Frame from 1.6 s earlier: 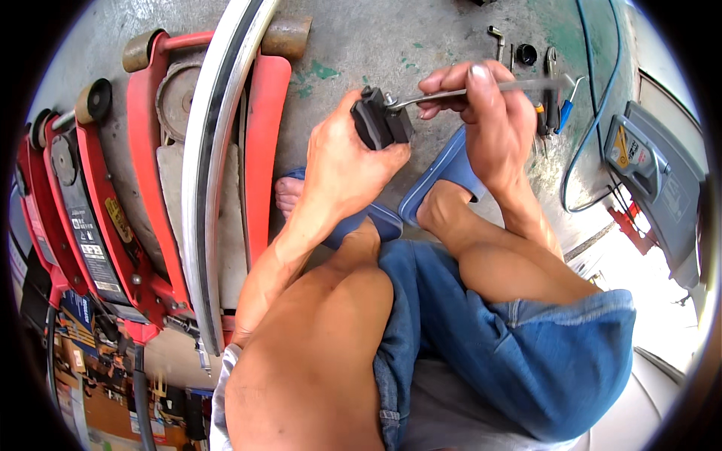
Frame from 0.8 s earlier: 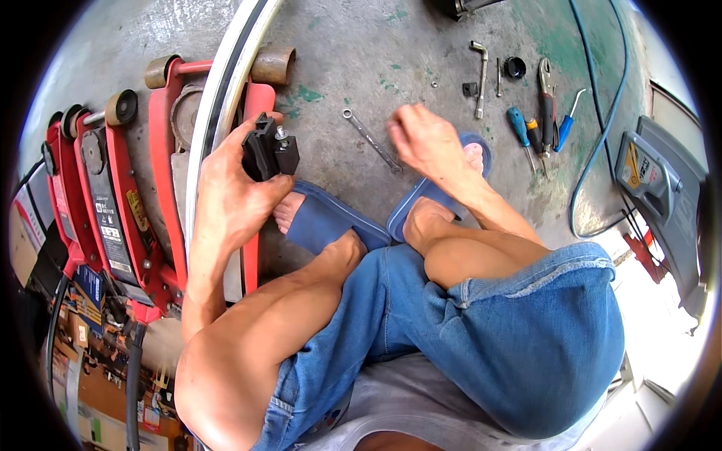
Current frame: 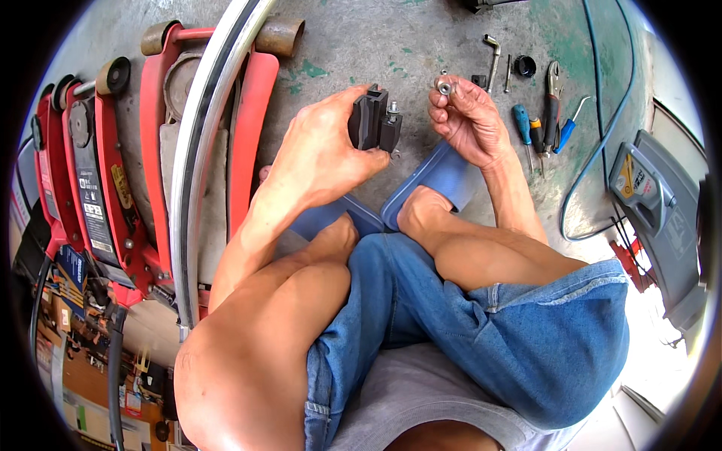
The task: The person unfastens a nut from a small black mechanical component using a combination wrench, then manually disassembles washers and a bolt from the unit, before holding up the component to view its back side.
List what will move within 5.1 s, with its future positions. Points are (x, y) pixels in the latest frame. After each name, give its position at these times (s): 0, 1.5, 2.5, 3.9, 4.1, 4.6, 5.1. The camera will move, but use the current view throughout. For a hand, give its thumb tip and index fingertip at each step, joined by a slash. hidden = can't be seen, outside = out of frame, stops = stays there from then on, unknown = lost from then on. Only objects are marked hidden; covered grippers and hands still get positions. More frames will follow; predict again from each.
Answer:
black ribbed plastic component: (373, 122) (389, 134) (389, 142) (371, 90) (369, 88) (335, 97) (346, 97)
small silver flange nut: (444, 87) (430, 113) (429, 128) hidden hidden hidden hidden
left hand: (371, 148)/(373, 97) (389, 163)/(391, 112) (399, 158)/(412, 104) (374, 110)/(401, 75) (370, 106)/(404, 71) (332, 120)/(367, 68) (334, 121)/(368, 60)
right hand: (454, 86)/(435, 82) (448, 111)/(421, 97) (443, 133)/(422, 112) (432, 112)/(428, 97) (423, 111)/(420, 95) (384, 117)/(383, 101) (388, 114)/(396, 103)

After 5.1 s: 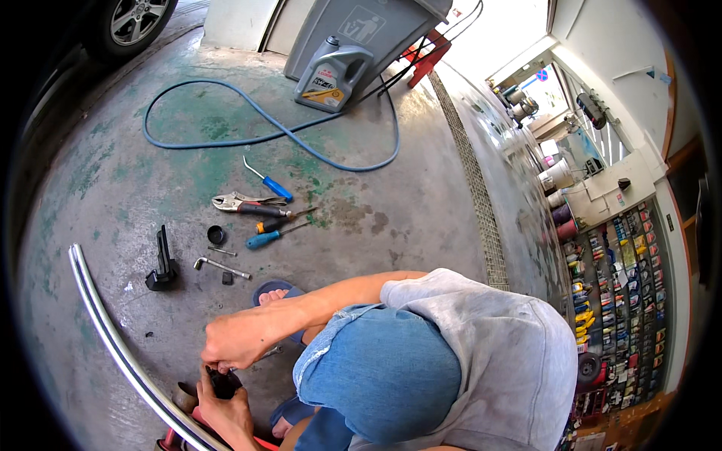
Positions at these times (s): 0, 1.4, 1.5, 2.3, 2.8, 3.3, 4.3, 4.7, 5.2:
black ribbed plastic component: (223, 382) (228, 374) (231, 376) (245, 370) (237, 370) (231, 375) (224, 374) (214, 374) (227, 372)
small silver flange nut: hidden (222, 361) (223, 363) (238, 358) hidden hidden hidden (205, 360) (217, 359)
left hand: (237, 392)/(203, 364) (241, 392)/(221, 373) (243, 393)/(225, 376) (256, 393)/(238, 374) (250, 390)/(226, 372) (246, 386)/(215, 370) (237, 383)/(209, 368) (226, 386)/(199, 368) (243, 389)/(210, 368)
right hand: (226, 373)/(222, 364) (223, 357)/(215, 359) (225, 357)/(216, 359) (238, 358)/(232, 354) (229, 358)/(227, 357) (221, 366)/(221, 354) (216, 362)/(212, 357) (207, 355)/(201, 355) (216, 359)/(211, 357)

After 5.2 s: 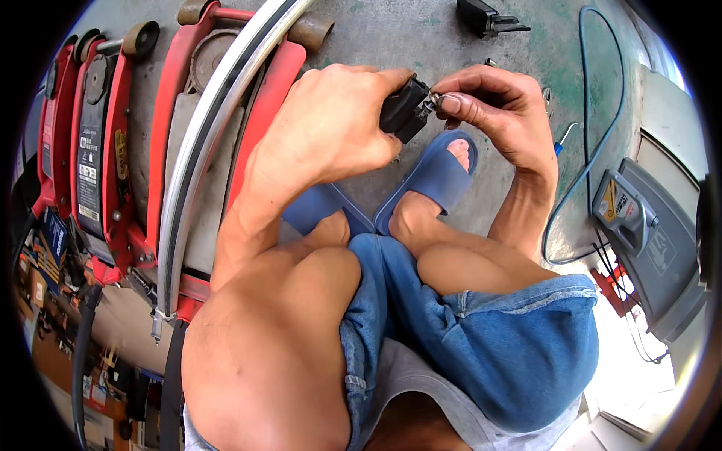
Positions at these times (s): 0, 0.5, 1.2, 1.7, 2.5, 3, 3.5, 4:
right hand: (441, 102)/(433, 90) (441, 99)/(438, 83) (446, 103)/(444, 88) (450, 83)/(451, 78) (439, 110)/(444, 82) (445, 114)/(445, 85) (444, 113)/(448, 86) (446, 107)/(451, 86)

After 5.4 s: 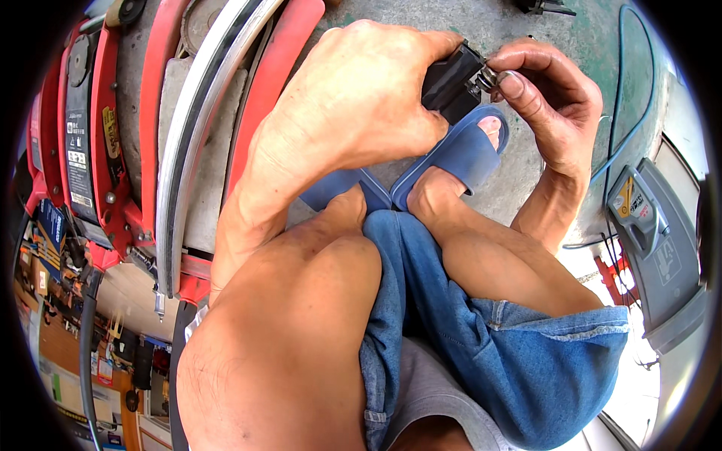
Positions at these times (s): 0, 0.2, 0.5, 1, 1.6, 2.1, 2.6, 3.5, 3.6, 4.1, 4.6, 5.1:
black ribbed plastic component: (453, 83) (453, 85) (450, 81) (447, 85) (450, 74) (444, 71) (438, 72) (436, 62) (439, 58) stops
small silver flange nut: (493, 78) (490, 79) (490, 73) (479, 70) (487, 60) (470, 53) (458, 54) (453, 44) (457, 40) (471, 42) (474, 38) (471, 45)
left hand: (423, 111)/(448, 51) (422, 112)/(446, 53) (441, 102)/(438, 66) (432, 106)/(428, 72) (445, 104)/(433, 67) (440, 111)/(421, 80) (449, 122)/(447, 79) (433, 89)/(416, 43) (427, 82)/(411, 33) (430, 79)/(436, 5) (429, 75)/(436, 4) (427, 81)/(427, 13)
right hand: (499, 83)/(501, 60) (496, 81)/(498, 61) (493, 76)/(493, 57) (481, 76)/(490, 71) (493, 65)/(487, 42) (491, 55)/(478, 43) (478, 53)/(460, 45) (465, 49)/(449, 36) (462, 47)/(449, 32) (465, 55)/(467, 32) (469, 51)/(469, 18) (465, 56)/(466, 32)

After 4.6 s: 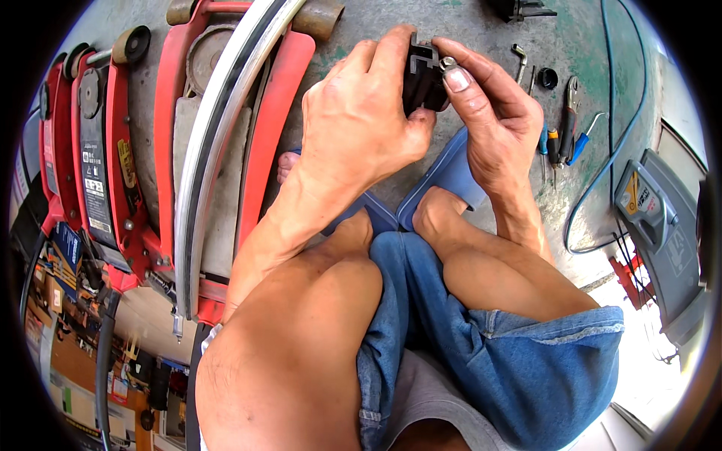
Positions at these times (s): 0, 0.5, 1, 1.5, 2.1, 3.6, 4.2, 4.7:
black ribbed plastic component: (424, 79) (423, 81) (423, 83) (419, 83) (423, 85) (420, 117) stops
left hand: (414, 102)/(411, 33) (413, 108)/(404, 43) (411, 113)/(403, 44) (415, 110)/(399, 59) (414, 111)/(395, 71) (390, 52)/(448, 78) (386, 55)/(444, 75) unknown
right hand: (444, 76)/(442, 43) (442, 81)/(441, 57) (438, 84)/(442, 61) (444, 69)/(430, 51) (438, 81)/(439, 62) (445, 60)/(431, 58) (440, 65)/(428, 58) (438, 66)/(426, 59)

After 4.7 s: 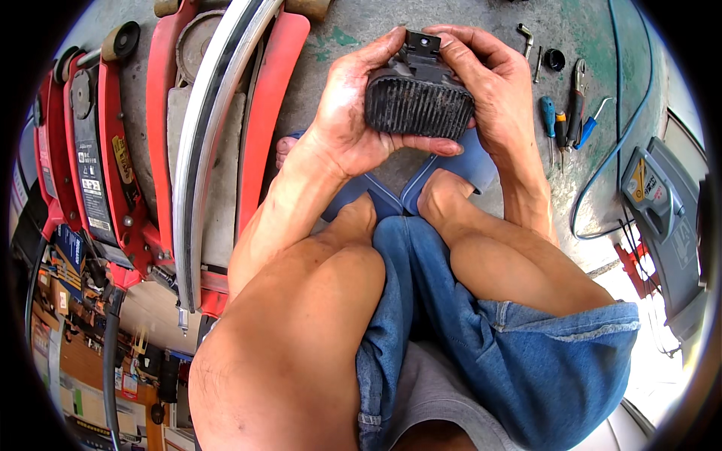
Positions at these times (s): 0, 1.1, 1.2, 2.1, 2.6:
black ribbed plastic component: (419, 95) (415, 87) (415, 86) (394, 108) (387, 113)
right hand: (442, 42)/(429, 35) (434, 40)/(416, 40) (432, 41)/(416, 40) (398, 73)/(395, 75) (390, 78)/(386, 80)

